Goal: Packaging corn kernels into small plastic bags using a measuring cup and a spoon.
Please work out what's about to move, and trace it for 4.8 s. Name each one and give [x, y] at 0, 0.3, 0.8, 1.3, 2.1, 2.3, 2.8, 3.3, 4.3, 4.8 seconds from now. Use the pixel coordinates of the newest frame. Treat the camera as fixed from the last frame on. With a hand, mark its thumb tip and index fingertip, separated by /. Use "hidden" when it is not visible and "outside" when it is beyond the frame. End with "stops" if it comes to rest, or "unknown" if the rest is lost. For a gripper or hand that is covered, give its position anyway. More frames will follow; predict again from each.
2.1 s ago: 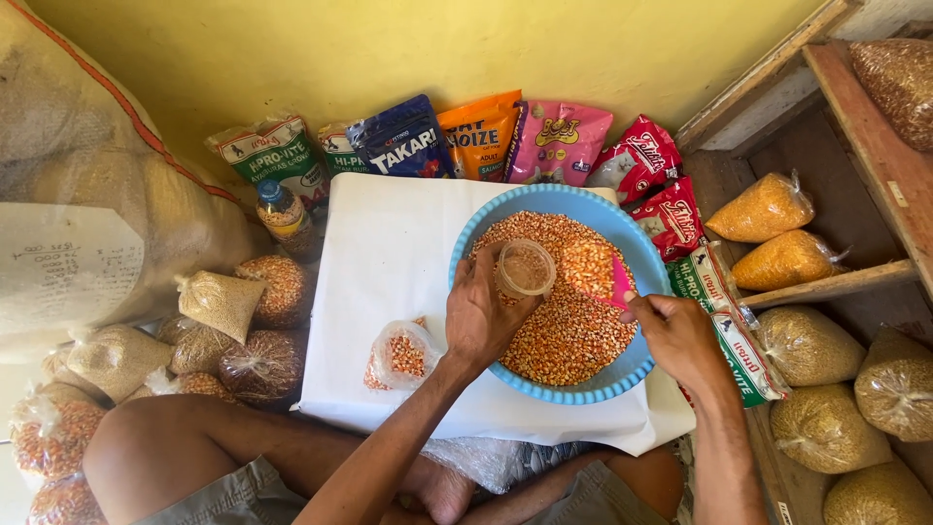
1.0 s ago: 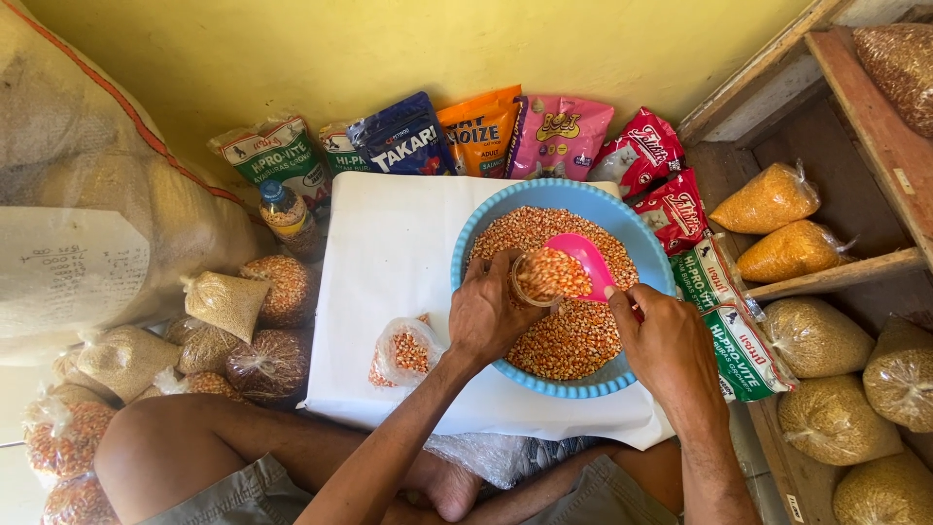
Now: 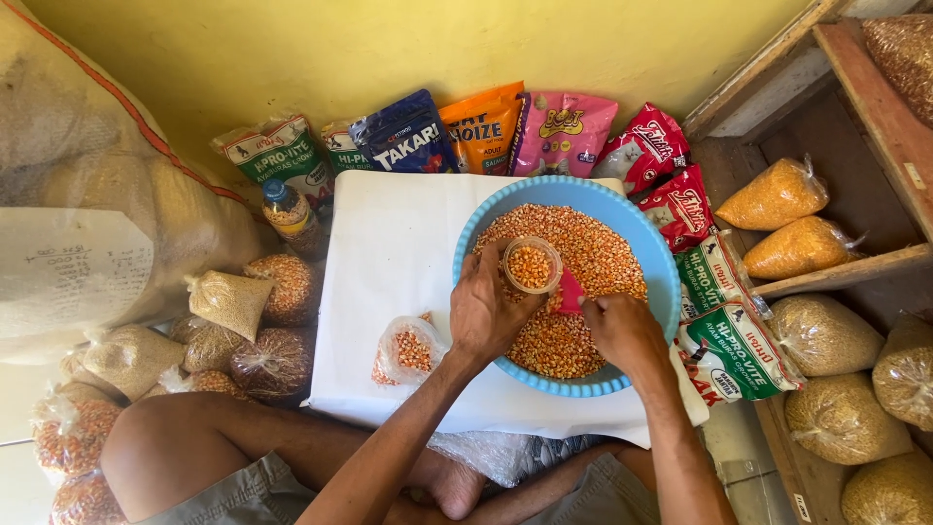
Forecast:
pink plastic spoon: [570, 295] [612, 268] [584, 266] [563, 300] [611, 269] [594, 272] [587, 283] [570, 281] [593, 277] [582, 274]
left hand: [543, 289]/[511, 247] [541, 294]/[512, 251] [550, 302]/[517, 257] [545, 299]/[514, 253] [552, 302]/[517, 255] [548, 304]/[516, 257] [543, 312]/[516, 256] [541, 314]/[519, 258] [544, 302]/[520, 258] [546, 307]/[521, 257]
right hand: [592, 311]/[592, 334] [639, 297]/[631, 322] [606, 289]/[618, 312] [581, 307]/[589, 335] [639, 298]/[635, 326] [623, 299]/[620, 325] [617, 316]/[626, 325] [602, 316]/[611, 322] [615, 304]/[624, 328] [606, 295]/[604, 333]

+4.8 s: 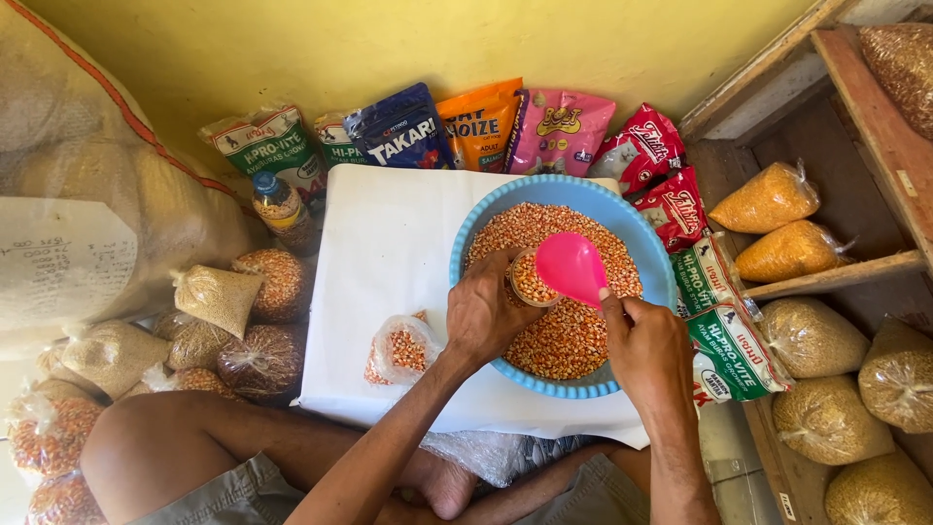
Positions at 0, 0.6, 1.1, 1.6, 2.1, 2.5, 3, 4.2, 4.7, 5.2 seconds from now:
clear plastic measuring cup: [532, 279] [525, 284] [536, 277] [539, 282] [499, 409] [432, 404] [416, 369] [407, 360] [409, 355] [408, 352]
pink plastic spoon: [580, 274] [565, 279] [584, 261] [577, 298] stops
small open plastic bag of corn: [401, 350] [401, 350] [401, 350] [401, 350] [401, 350] [401, 350] [392, 339] [384, 341] stops
left hand: [544, 307]/[519, 257] [543, 304]/[519, 256] [543, 304]/[520, 255] [547, 313]/[527, 255] [483, 480]/[493, 375] [386, 373]/[346, 332] [389, 356]/[387, 337] [384, 348]/[388, 335] [385, 346]/[389, 333] [382, 340]/[386, 327]
right hand: [605, 296]/[603, 334] [600, 298]/[597, 342] [621, 292]/[604, 327] [578, 307]/[596, 304] [484, 448]/[518, 366] [409, 445]/[441, 369] [399, 401]/[421, 337] [396, 393]/[422, 337] [400, 382]/[424, 332] [396, 381]/[428, 327]

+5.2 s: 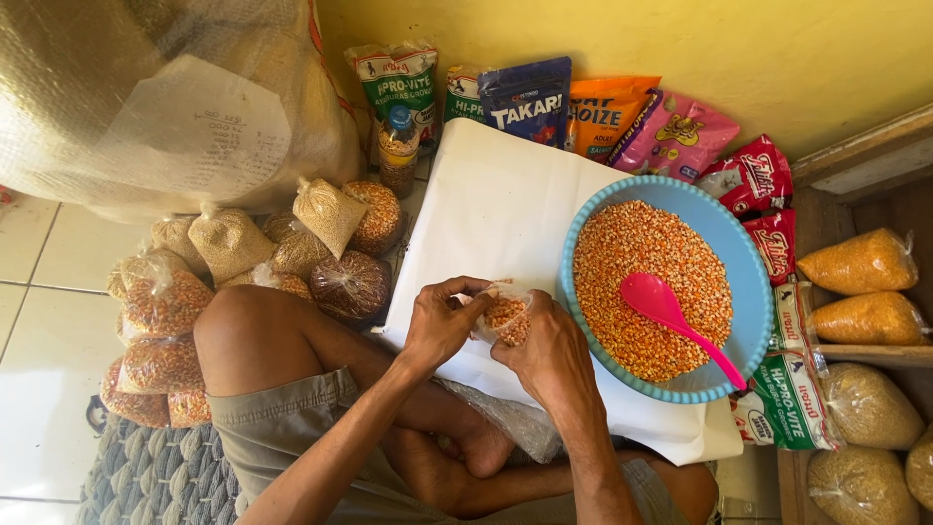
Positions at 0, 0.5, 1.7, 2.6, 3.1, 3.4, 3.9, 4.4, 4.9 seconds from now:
clear plastic measuring cup: [506, 319] [501, 315] [552, 302] [589, 296] [642, 323] [645, 319] [642, 322] [624, 222] [636, 232]
pink plastic spoon: [668, 314] [668, 314] [668, 314] [668, 314] [668, 314] [668, 314] [668, 314] [666, 308] [650, 284]
small open plastic bag of corn: [488, 300] [479, 310] [491, 311] [492, 307] [511, 298] [505, 295] [526, 289] stops
left hand: [489, 301]/[494, 289] [485, 293]/[492, 283] [498, 305]/[488, 274] [519, 340]/[491, 285] [517, 281]/[517, 287] [517, 298]/[522, 276] [640, 377]/[616, 265] [671, 246]/[628, 213] [678, 263]/[631, 213]
right hand: [491, 343]/[528, 301] [494, 342]/[527, 303] [536, 325]/[560, 255] [566, 314]/[607, 259] [610, 336]/[661, 306] [615, 335]/[664, 301] [606, 348]/[669, 297] [681, 333]/[699, 348] [663, 305]/[663, 313]

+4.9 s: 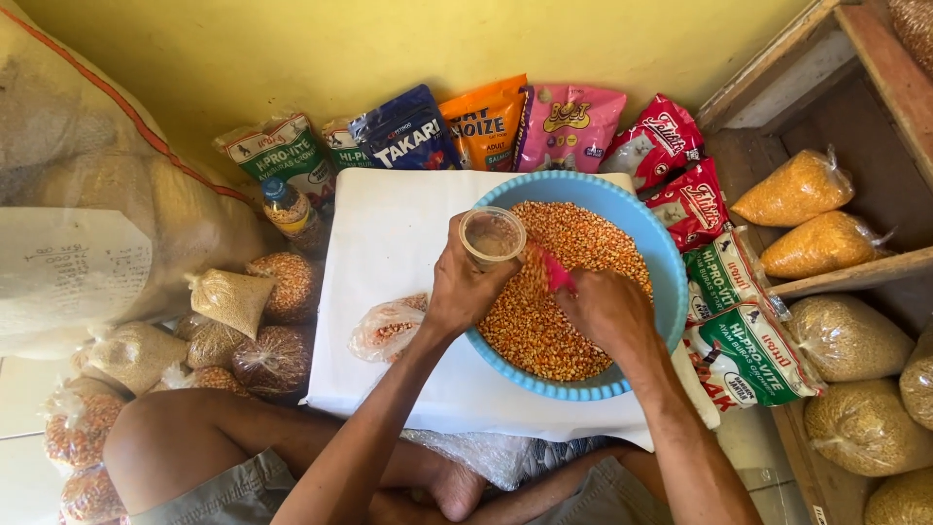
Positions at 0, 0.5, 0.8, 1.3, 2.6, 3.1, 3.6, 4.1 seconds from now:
clear plastic measuring cup: [491, 238] [506, 250] [530, 272] [535, 275] [531, 265] [520, 256] [530, 271] [532, 271]
pink plastic spoon: [555, 273] [585, 271] [615, 270] [591, 275] [603, 266] [576, 280] [600, 268] [582, 267]
left hand: [532, 259]/[487, 219] [530, 271]/[493, 236] [535, 297]/[516, 255] [536, 301]/[518, 258] [538, 291]/[510, 252] [536, 283]/[499, 244] [538, 295]/[511, 255] [537, 296]/[512, 256]
right hand: [567, 293]/[575, 298] [603, 308]/[603, 326] [635, 310]/[633, 332] [609, 310]/[619, 323] [613, 294]/[631, 305] [595, 310]/[594, 330] [622, 306]/[625, 318] [597, 302]/[618, 306]

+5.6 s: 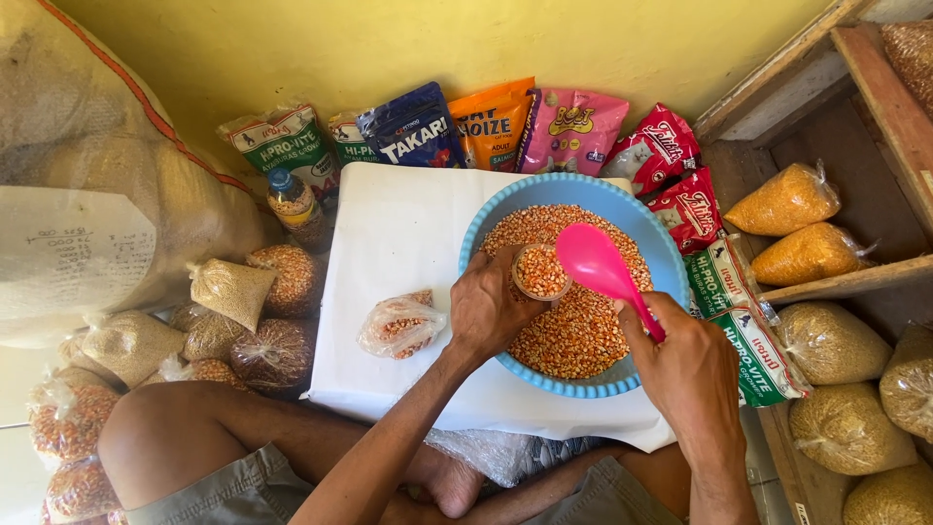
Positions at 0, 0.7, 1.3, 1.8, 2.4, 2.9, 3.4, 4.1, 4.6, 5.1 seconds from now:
clear plastic measuring cup: [541, 273] [537, 278] [544, 278] [542, 274] [530, 284] [538, 274] [545, 278] [476, 378] [408, 355] [408, 353]
pink plastic spoon: [604, 270] [578, 275] [594, 264] [610, 277] [564, 282] [589, 269] [581, 302] [574, 290] stops
left hand: [546, 304]/[519, 249] [551, 304]/[523, 253] [547, 307]/[527, 262] [551, 302]/[520, 253] [548, 302]/[523, 253] [550, 304]/[524, 256] [551, 313]/[529, 260] [439, 461]/[444, 336] [392, 313]/[391, 301] [393, 317]/[400, 311]
right hand: [627, 316]/[637, 307] [603, 318]/[613, 317] [609, 307]/[625, 310] [622, 321]/[631, 318] [581, 325]/[586, 339] [603, 306]/[601, 324] [590, 322]/[602, 323] [456, 420]/[497, 339] [387, 390]/[418, 322] [393, 386]/[418, 323]

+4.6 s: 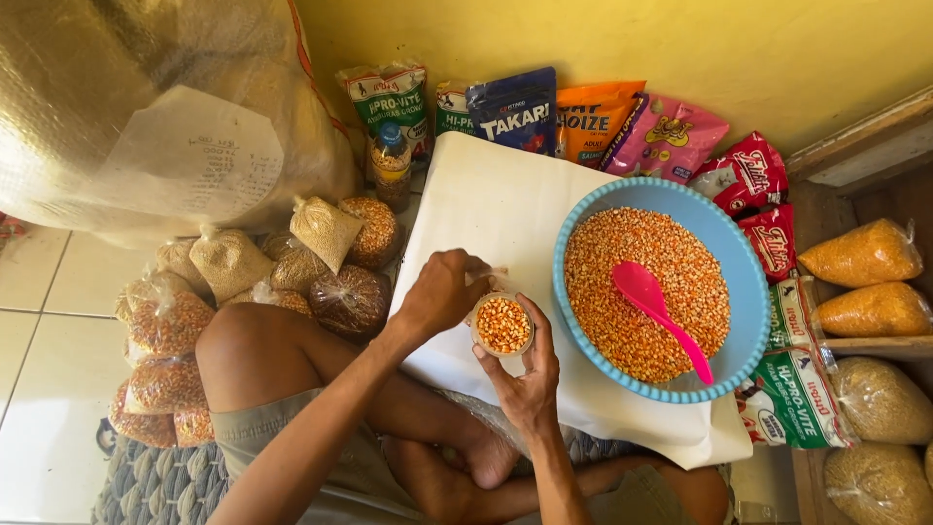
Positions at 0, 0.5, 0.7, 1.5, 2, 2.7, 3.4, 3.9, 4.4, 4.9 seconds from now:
clear plastic measuring cup: [503, 325] [494, 326] [502, 324] [506, 319] [508, 316] [507, 314] [507, 311] stops
right hand: [477, 354]/[518, 297] [474, 353]/[509, 299] [481, 351]/[516, 299] [481, 344]/[519, 299] [480, 341]/[517, 305] [480, 336]/[516, 304] [480, 330]/[518, 305] [483, 327]/[519, 293] stops

